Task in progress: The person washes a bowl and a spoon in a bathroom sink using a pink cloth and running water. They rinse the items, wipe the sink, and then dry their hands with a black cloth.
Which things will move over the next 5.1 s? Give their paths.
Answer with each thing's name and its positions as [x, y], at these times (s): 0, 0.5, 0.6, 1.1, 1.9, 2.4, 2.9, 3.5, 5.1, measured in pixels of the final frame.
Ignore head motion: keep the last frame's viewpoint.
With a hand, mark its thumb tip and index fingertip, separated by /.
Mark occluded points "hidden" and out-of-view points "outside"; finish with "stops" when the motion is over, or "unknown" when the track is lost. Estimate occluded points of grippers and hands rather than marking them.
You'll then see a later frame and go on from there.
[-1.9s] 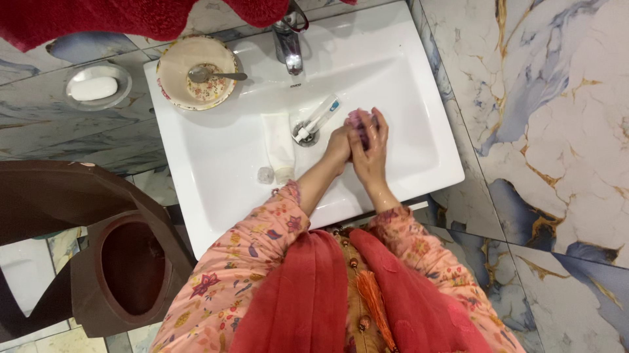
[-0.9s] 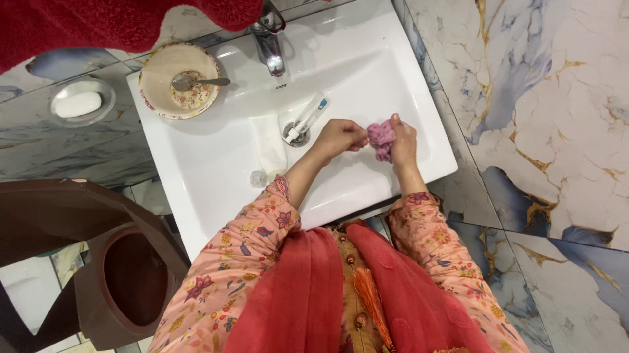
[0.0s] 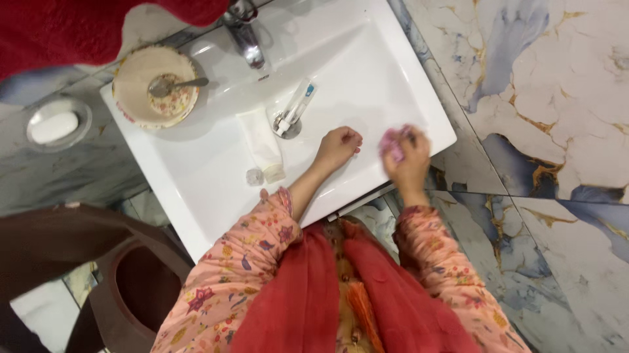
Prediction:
pink cloth: [395, 143] [430, 140] [432, 137] [433, 153] [354, 205] [412, 174] [353, 207] [388, 187] [394, 187]
left hand: [357, 138]/[359, 140] [369, 175]/[372, 157] [369, 177]/[369, 155] [333, 203]/[340, 176] [338, 215]/[344, 205] [335, 216]/[344, 204] [338, 212]/[338, 213] [337, 215]/[340, 209] [356, 208]/[373, 193]
right hand: [386, 146]/[393, 136] [420, 142]/[428, 131] [425, 140]/[434, 127] [428, 156]/[436, 146] [356, 205]/[358, 202] [412, 174]/[412, 172] [356, 217]/[353, 208] [390, 190]/[390, 183] [401, 193]/[401, 186]

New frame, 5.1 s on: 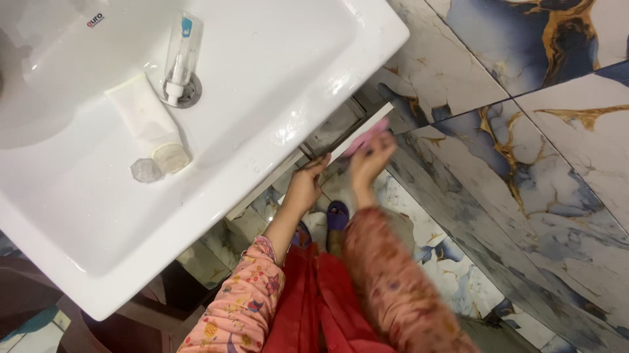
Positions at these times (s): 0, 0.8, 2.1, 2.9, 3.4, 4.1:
pink cloth: [366, 139] [370, 141] [303, 195] [328, 157] [377, 111] [344, 146]
left hand: [315, 177]/[331, 152] [315, 178]/[331, 154] [289, 195]/[292, 186] [307, 187]/[314, 171] [307, 187]/[308, 177] [304, 190]/[304, 179]
right hand: [375, 144]/[374, 135] [376, 130]/[373, 123] [294, 196]/[301, 184] [333, 165]/[328, 151] [381, 127]/[379, 110] [305, 151]/[312, 137]

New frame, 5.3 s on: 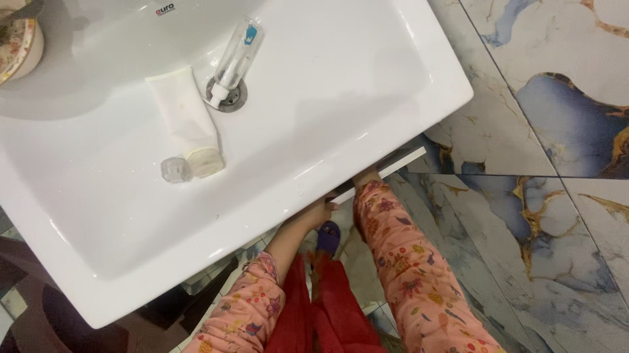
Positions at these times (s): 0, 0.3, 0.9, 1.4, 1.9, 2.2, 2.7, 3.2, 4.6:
left hand: [337, 206]/[332, 197] [336, 208]/[331, 198] [338, 204]/[333, 195] [336, 206]/[334, 196] [337, 204]/[333, 196] [333, 205]/[331, 196] [333, 203]/[329, 197] [315, 212]/[318, 207] [340, 217]/[337, 200]
right hand: [327, 142]/[334, 123] [325, 140]/[333, 122] [338, 136]/[348, 117] [320, 147]/[329, 128] [341, 136]/[352, 118] [316, 145]/[324, 131] [329, 177]/[338, 175] [366, 160]/[375, 149] [440, 185]/[461, 164]

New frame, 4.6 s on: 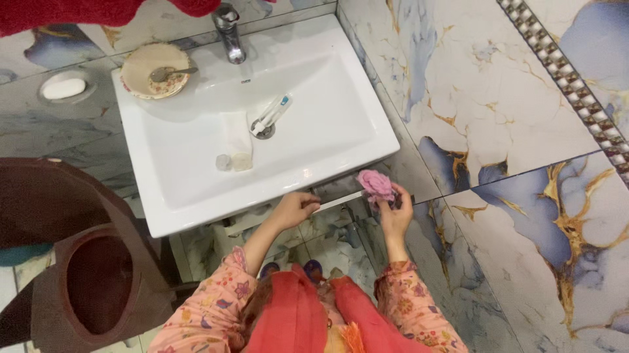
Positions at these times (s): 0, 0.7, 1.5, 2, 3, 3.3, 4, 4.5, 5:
pink cloth: [375, 185] [312, 86] [300, 41] stops
chrome faucet lever: [225, 15] [225, 15] [227, 32] hidden hidden [226, 25] hidden hidden [225, 15]
left hand: [317, 205]/[317, 198] [249, 136]/[251, 130] [244, 97]/[247, 96] [254, 83]/[263, 87] [263, 88]/[267, 92] [260, 83]/[267, 85] [288, 158]/[291, 161] [316, 205]/[320, 199] [306, 213]/[311, 209]
right hand: [380, 196]/[393, 185] [313, 87]/[322, 84] [240, 26]/[237, 34] [260, 78]/[259, 75] [252, 74]/[251, 73] [228, 37]/[221, 2] [280, 157]/[283, 148] [334, 214]/[344, 210] [306, 234]/[314, 207]

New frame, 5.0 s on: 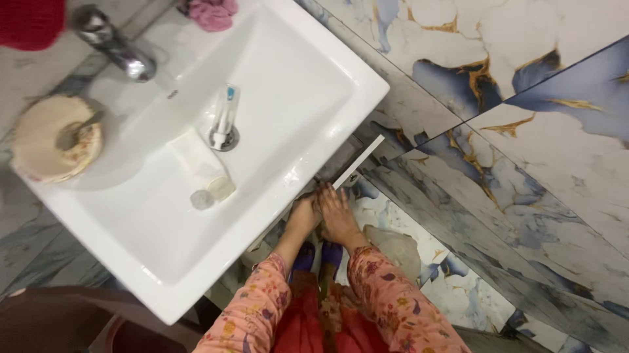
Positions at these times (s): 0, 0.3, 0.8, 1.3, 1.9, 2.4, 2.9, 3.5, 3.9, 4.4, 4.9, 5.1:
left hand: [320, 203]/[322, 196] [327, 196]/[328, 192] [327, 199]/[327, 196] [397, 244]/[399, 237] outside outside outside outside outside outside outside outside
right hand: [330, 224]/[325, 193] [370, 174]/[363, 152] [342, 190]/[339, 183] [400, 250]/[404, 236] outside outside outside outside outside outside outside outside

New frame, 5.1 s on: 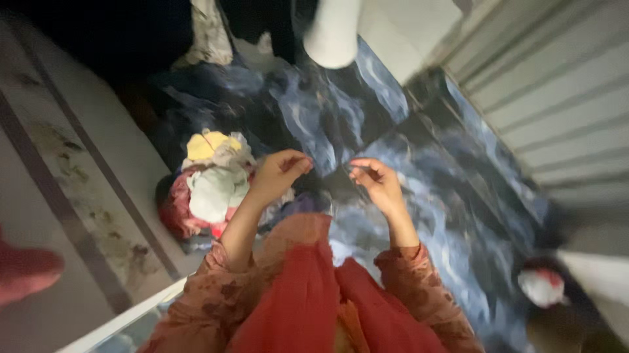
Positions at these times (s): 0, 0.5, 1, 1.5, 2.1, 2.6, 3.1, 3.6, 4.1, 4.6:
black cloth: [258, 22] [258, 22] [258, 22] [260, 12] [284, 2] [329, 100] [315, 204] [253, 292] outside outside
left hand: [306, 162]/[310, 160] [287, 28]/[289, 32] outside outside [294, 42]/[255, 7] [328, 100]/[321, 80] [313, 243]/[311, 234] outside outside outside
right hand: [356, 169]/[353, 162] [333, 46]/[329, 45] outside outside outside [403, 139]/[423, 124] [380, 230]/[382, 216] outside/[235, 336] outside outside

